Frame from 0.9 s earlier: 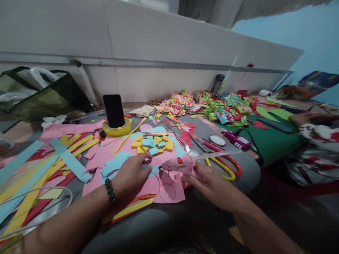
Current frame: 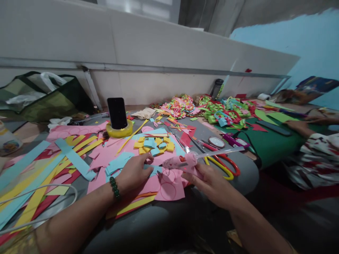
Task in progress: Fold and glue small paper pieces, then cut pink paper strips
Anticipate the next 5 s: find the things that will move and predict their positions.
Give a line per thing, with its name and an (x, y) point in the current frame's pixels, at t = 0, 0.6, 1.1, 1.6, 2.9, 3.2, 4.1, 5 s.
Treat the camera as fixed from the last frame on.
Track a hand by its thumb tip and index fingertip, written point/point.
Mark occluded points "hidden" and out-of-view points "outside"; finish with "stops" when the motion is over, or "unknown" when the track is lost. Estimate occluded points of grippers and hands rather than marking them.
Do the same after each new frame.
pink hot glue gun: (181, 162) (179, 166) (180, 170) (255, 149) (244, 149) (246, 146) stops
small light blue paper piece: (156, 170) (154, 170) (155, 171) (154, 153) (153, 156) (158, 161) (163, 163) (162, 167)
left hand: (151, 166)/(154, 161) (150, 167)/(151, 169) (151, 167)/(151, 169) (155, 155)/(150, 150) (156, 158)/(149, 156) (160, 159)/(153, 161) (164, 166)/(159, 166) (163, 164)/(159, 169)
right hand: (184, 173)/(192, 179) (181, 178)/(188, 180) (183, 180)/(188, 183) (246, 153)/(246, 156) (247, 158)/(250, 157) (216, 165)/(212, 161) (165, 161)/(169, 162) (162, 165)/(166, 160)

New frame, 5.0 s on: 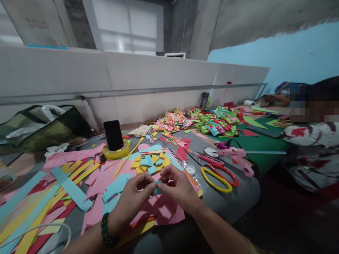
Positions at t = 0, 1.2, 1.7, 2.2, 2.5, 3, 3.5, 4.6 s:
pink hot glue gun: (235, 154) (235, 154) (235, 154) (235, 154) (235, 154) (234, 153) (243, 153) (177, 180)
small light blue paper piece: (157, 186) (108, 153) (150, 161) hidden hidden hidden hidden hidden
small light blue paper piece: hidden hidden hidden (123, 180) (118, 175) (127, 174) (156, 190) (155, 189)
left hand: (158, 183)/(155, 189) (109, 152)/(108, 155) (148, 160)/(148, 158) (125, 187)/(116, 186) (120, 177)/(112, 184) (129, 178)/(127, 177) (153, 186)/(151, 190) (151, 186)/(150, 191)
right hand: (157, 184)/(161, 178) (255, 190)/(246, 197) unknown

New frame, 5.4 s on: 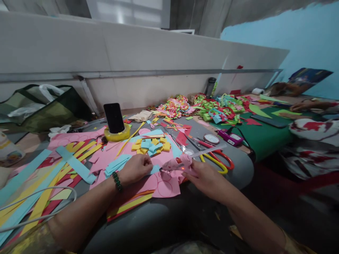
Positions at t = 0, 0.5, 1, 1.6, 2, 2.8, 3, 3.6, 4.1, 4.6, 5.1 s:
pink hot glue gun: (179, 164) (254, 143) (236, 141) stops
small light blue paper piece: (155, 169) (148, 157) (149, 155) (149, 153) (156, 159) (157, 158) (157, 158) (161, 163) (156, 163) (126, 138) (139, 141)
left hand: (151, 166)/(151, 170) (153, 155)/(149, 154) (152, 153)/(147, 154) (152, 152)/(147, 152) (157, 156)/(152, 158) (159, 161)/(159, 164) (159, 161)/(159, 164) (161, 165)/(164, 168) (154, 163)/(151, 163) (126, 140)/(125, 141) (138, 148)/(137, 147)
right hand: (185, 171)/(187, 172) (235, 144)/(236, 147) (227, 145)/(233, 152) unknown

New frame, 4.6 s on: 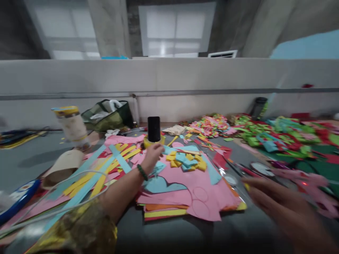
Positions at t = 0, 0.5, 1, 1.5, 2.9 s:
small light blue paper piece: (166, 150) (177, 154) hidden hidden hidden
left hand: (166, 151)/(164, 152) (175, 162)/(174, 161) (179, 153)/(174, 147) (182, 170)/(186, 160) (162, 161)/(157, 161)

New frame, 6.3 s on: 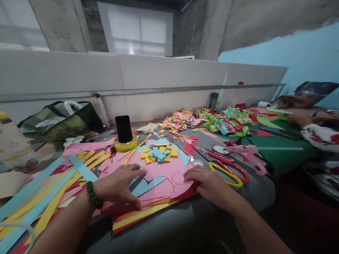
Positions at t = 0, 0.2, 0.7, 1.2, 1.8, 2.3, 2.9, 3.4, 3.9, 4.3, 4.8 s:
long pink paper strip: hidden hidden hidden hidden hidden (5, 145) (184, 197) (176, 176) (153, 188) (161, 180) (160, 169)
left hand: (142, 210)/(147, 174) (140, 208)/(146, 175) (92, 164)/(84, 172) (102, 197)/(96, 198) (68, 200)/(71, 205) outside (130, 167)/(149, 157) (118, 163)/(133, 159) (103, 194)/(118, 188) (156, 192)/(153, 169) (161, 172)/(157, 180)
right hand: (201, 187)/(183, 183) (198, 186)/(184, 183) (195, 187)/(188, 175) (195, 194)/(191, 183) (202, 200)/(198, 187) (200, 194)/(194, 188) (179, 153)/(170, 150) (171, 176)/(163, 169) (174, 174)/(173, 174) (170, 178)/(168, 175) (164, 167)/(165, 166)

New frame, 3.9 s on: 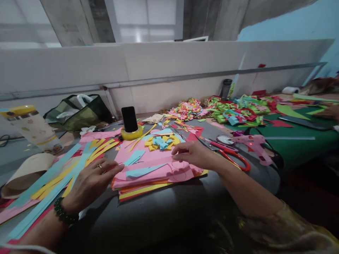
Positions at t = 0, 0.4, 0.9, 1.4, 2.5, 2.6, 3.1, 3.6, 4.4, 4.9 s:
long pink paper strip: (154, 169) (162, 163) (160, 155) (163, 154) (164, 155) (164, 155) (165, 153) (169, 151) stops
left hand: (112, 172)/(124, 168) (156, 173)/(155, 154) (162, 157)/(158, 164) (158, 156)/(154, 165) (164, 154)/(159, 158) (165, 154)/(160, 158) (169, 156)/(168, 159) (173, 155)/(168, 158) (174, 152)/(170, 158) (174, 149)/(170, 155)
right hand: (173, 158)/(173, 159) (169, 162)/(169, 160) (164, 153)/(166, 152) (170, 155)/(164, 146) (167, 155)/(167, 152) (168, 154)/(170, 152) (168, 150)/(170, 148) (168, 147)/(170, 140) (169, 145)/(170, 141) (170, 141)/(172, 138)

